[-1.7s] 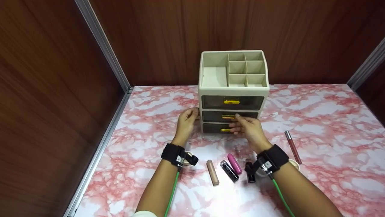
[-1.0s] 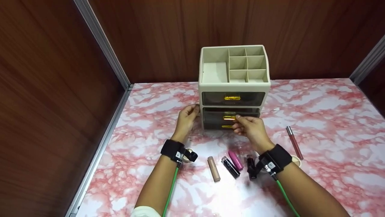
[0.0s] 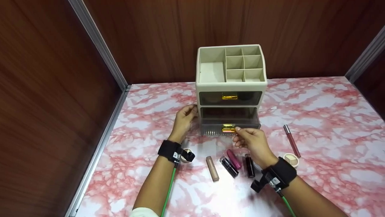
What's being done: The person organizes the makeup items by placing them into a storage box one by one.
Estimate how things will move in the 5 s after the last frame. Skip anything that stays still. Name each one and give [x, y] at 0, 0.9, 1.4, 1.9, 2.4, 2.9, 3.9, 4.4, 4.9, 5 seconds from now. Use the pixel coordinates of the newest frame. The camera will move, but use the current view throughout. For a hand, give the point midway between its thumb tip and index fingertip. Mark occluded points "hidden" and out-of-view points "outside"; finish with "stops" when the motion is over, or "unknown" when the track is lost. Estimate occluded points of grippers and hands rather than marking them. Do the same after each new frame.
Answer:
small round three-shade concealer pot: [291, 160] [291, 160] [291, 160] [291, 160] [291, 160] [291, 160] [289, 159] [288, 156] [281, 134] [280, 132]
right hand: [238, 130] [238, 139] [238, 145] [242, 148] [270, 148] [286, 147] [287, 156] [285, 154] [281, 130] [279, 128]

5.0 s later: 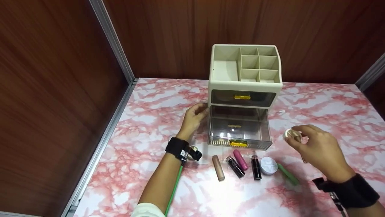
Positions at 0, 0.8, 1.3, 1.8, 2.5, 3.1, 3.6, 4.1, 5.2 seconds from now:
small round three-shade concealer pot: [293, 136] [259, 126] [237, 125] [226, 126] [219, 131] [218, 132] stops
right hand: [291, 132] [258, 123] [236, 122] [225, 123] [219, 125] [216, 128] [216, 129] [218, 127] [258, 129]

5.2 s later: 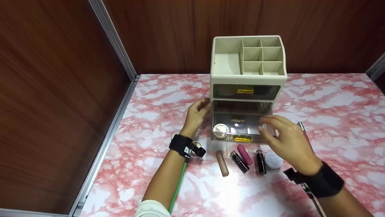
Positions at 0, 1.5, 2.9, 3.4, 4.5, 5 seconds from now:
round jar with silvery white lid: [274, 160] [273, 160] [297, 136] [285, 124] [241, 124] [239, 126]
right hand: [262, 123] [272, 156] [296, 130] [281, 120] [239, 120] [236, 124]

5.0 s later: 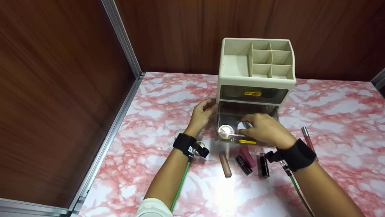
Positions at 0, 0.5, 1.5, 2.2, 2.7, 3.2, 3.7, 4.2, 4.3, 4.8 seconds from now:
round translucent powder jar: hidden hidden [182, 138] [182, 138] [182, 138] [182, 137] [194, 127] [241, 120] [246, 120] [261, 126]
left hand: [221, 101] [221, 102] [220, 105] [214, 108] [193, 129] [189, 134] [203, 122] [250, 118] [256, 118] [273, 123]
right hand: [241, 126] [241, 128] [271, 107] [281, 109] [275, 115] stops

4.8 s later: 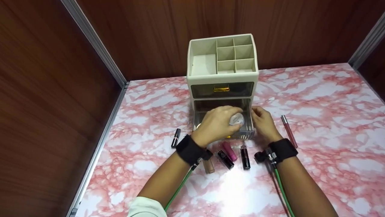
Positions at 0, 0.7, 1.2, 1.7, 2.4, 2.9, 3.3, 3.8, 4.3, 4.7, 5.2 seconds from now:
round translucent powder jar: [236, 120] [240, 125] [240, 127] stops
small round three-shade concealer pot: [183, 148] [183, 148] [183, 148] [183, 148] [183, 148] [183, 148] [184, 148] [184, 148] [179, 135] [182, 122] [202, 114]
left hand: [244, 116] [250, 121] [250, 122] [244, 115] [190, 138] [190, 146] [189, 148] [188, 148] [187, 134] [190, 119] [208, 112]

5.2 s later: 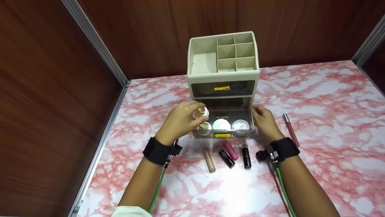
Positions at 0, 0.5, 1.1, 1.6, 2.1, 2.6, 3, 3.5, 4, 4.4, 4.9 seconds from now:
left hand: [209, 111] [216, 110] [213, 111] [213, 113] [213, 113] [214, 110] [202, 111] [195, 121] [196, 136] [197, 135] [197, 130]
right hand: [252, 106] [252, 106] [252, 106] [252, 106] [252, 106] [252, 106] [254, 104] [260, 100] [258, 128] [256, 133] [256, 130]

